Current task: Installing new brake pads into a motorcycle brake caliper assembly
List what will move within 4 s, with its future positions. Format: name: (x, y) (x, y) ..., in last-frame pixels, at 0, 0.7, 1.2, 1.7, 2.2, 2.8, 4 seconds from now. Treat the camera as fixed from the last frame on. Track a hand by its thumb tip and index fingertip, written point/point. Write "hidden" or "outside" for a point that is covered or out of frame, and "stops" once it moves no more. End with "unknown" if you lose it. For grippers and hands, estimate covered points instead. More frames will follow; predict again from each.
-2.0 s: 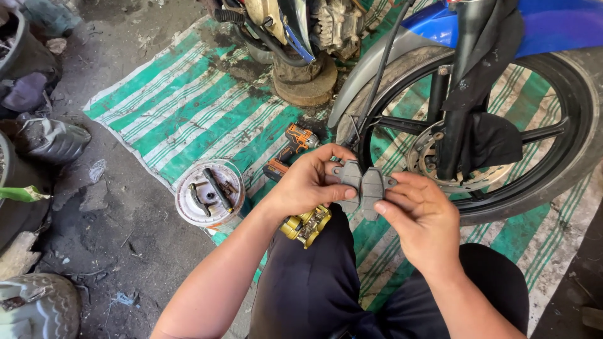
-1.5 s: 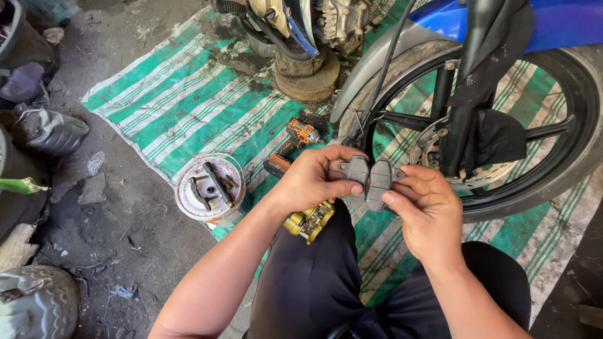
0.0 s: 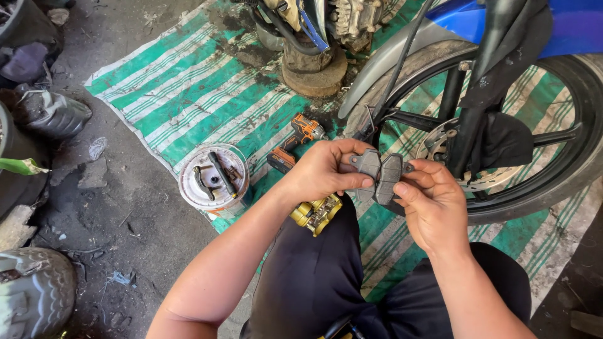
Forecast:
gray brake pad: (389, 179) (390, 177) (387, 176) (387, 177) (387, 177) (387, 181) (394, 197)
gray brake pad: (367, 173) (367, 172) (366, 171) (365, 170) (365, 171) (365, 173) (373, 195)
left hand: (371, 183)/(374, 157) (369, 183)/(372, 156) (368, 181)/(371, 155) (368, 182)/(371, 156) (368, 182)/(371, 156) (370, 188)/(373, 166) (370, 197)/(387, 190)
right hand: (397, 187)/(413, 162) (394, 184)/(411, 159) (393, 185)/(410, 159) (391, 184)/(408, 159) (389, 185)/(407, 161) (389, 192)/(409, 170) (395, 201)/(407, 198)

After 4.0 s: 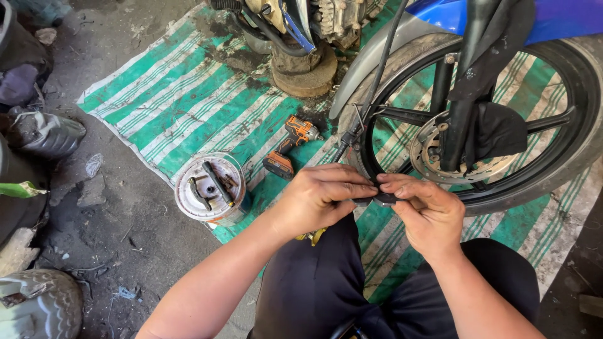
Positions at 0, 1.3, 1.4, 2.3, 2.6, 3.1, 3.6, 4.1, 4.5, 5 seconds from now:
left hand: (359, 199)/(374, 192) (350, 191)/(355, 193) (349, 191)/(353, 194) (355, 189)/(350, 197) (349, 192)/(352, 195) (348, 191)/(356, 183) stops

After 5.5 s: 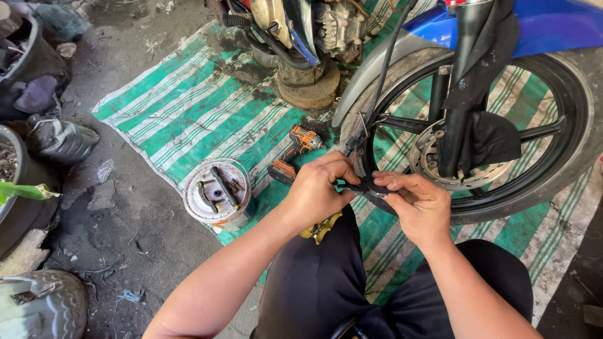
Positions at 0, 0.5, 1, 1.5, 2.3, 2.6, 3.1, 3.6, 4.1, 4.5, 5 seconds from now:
gray brake pad: (377, 189) (377, 190) (376, 191) (376, 190) (373, 190) (377, 180) (378, 184) (380, 189) (372, 195) (386, 196) (390, 191)
gray brake pad: (355, 187) (355, 187) (355, 188) (355, 188) (351, 188) (340, 171) (331, 159) (321, 153) (333, 159) (346, 167) (338, 155)
left hand: (350, 190)/(353, 184) (351, 192)/(354, 184) (351, 191)/(354, 184) (349, 190)/(353, 184) (346, 192)/(348, 186) (351, 176)/(338, 170) (332, 153)/(329, 155) (319, 142)/(325, 143) (333, 146)/(339, 145) (352, 157)/(356, 153) (341, 148)/(340, 143)
right hand: (379, 195)/(390, 191) (379, 196)/(390, 191) (380, 196)/(390, 191) (379, 195)/(389, 192) (377, 196)/(385, 193) (379, 194)/(391, 171) (380, 193)/(392, 172) (381, 190)/(396, 171) (378, 192)/(381, 173) (372, 179)/(368, 172) (380, 192)/(379, 169)

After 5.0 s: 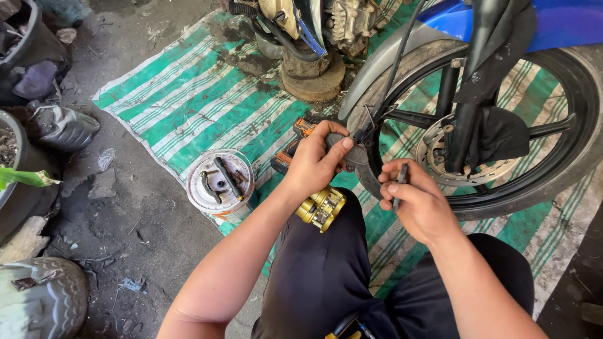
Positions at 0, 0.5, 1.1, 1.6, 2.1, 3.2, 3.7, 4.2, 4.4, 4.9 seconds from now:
gray brake pad: (399, 186) (383, 199) (324, 200) (321, 205) (317, 209) (318, 210) (318, 210) (318, 210) (318, 210) (322, 214)
gray brake pad: (346, 149) (357, 156) (350, 143) (352, 146) (355, 147) (355, 154) (356, 162) (374, 182) (362, 194) (356, 198)
left hand: (349, 141)/(348, 137) (358, 142)/(359, 142) (360, 143)/(361, 141) (359, 142)/(360, 140) (357, 139)/(358, 140) (358, 148)/(362, 138) (354, 154)/(360, 139) (349, 173)/(344, 171) (345, 172)/(326, 179) (329, 220)/(329, 176)
right hand: (387, 187)/(387, 164) (388, 188)/(386, 176) (343, 189)/(336, 177) (338, 191)/(331, 181) (337, 196)/(333, 189) (378, 164)/(379, 153) (373, 173)/(375, 167) (382, 195)/(379, 194) (370, 206)/(366, 205) (363, 210)/(363, 213)

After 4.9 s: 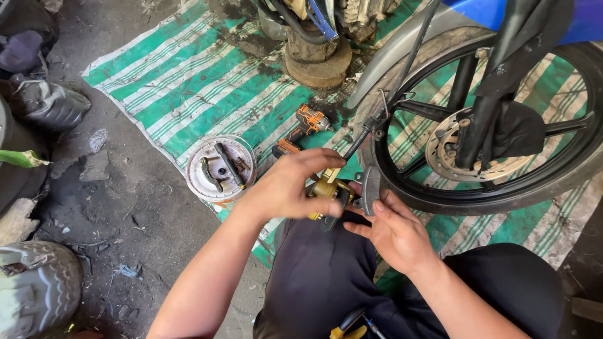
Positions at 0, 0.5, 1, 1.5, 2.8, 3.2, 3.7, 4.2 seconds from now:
gray brake pad: (369, 190) (363, 194) (376, 211) (358, 218) (355, 206) (349, 204) (352, 209) (351, 212)
gold brake caliper: (329, 195) (327, 196) (323, 192) (330, 195) (333, 189) (331, 188) (332, 186) (332, 183)
left hand: (345, 215)/(344, 167) (337, 229)/(340, 156) (320, 212)/(335, 157) (331, 215)/(342, 157) (336, 216)/(346, 156) (335, 213)/(344, 154) stops
right hand: (377, 203)/(376, 206) (370, 207)/(375, 213) (375, 230)/(373, 218) (357, 238)/(364, 243) (338, 233)/(353, 244) (332, 237)/(365, 187) (337, 234)/(364, 188) (334, 235)/(370, 191)

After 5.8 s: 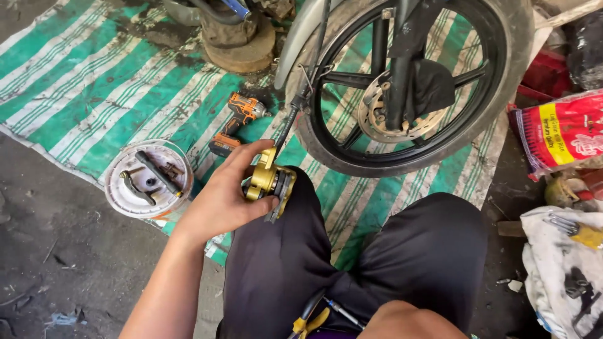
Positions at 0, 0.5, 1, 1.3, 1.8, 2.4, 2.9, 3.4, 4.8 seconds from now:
gray brake pad: (279, 196) (272, 198) (280, 198) (285, 200) (296, 199) (294, 205) (289, 194) (289, 190) (387, 199)
gold brake caliper: (269, 182) (262, 184) (268, 184) (271, 185) (280, 185) (281, 191) (276, 185) (278, 182) (374, 187)
left hand: (273, 202)/(272, 139) (264, 206)/(264, 144) (273, 205)/(272, 142) (275, 207)/(277, 147) (286, 214)/(299, 171) (274, 230)/(298, 179) (266, 220)/(294, 167) (269, 219)/(296, 163) (388, 210)/(377, 181)

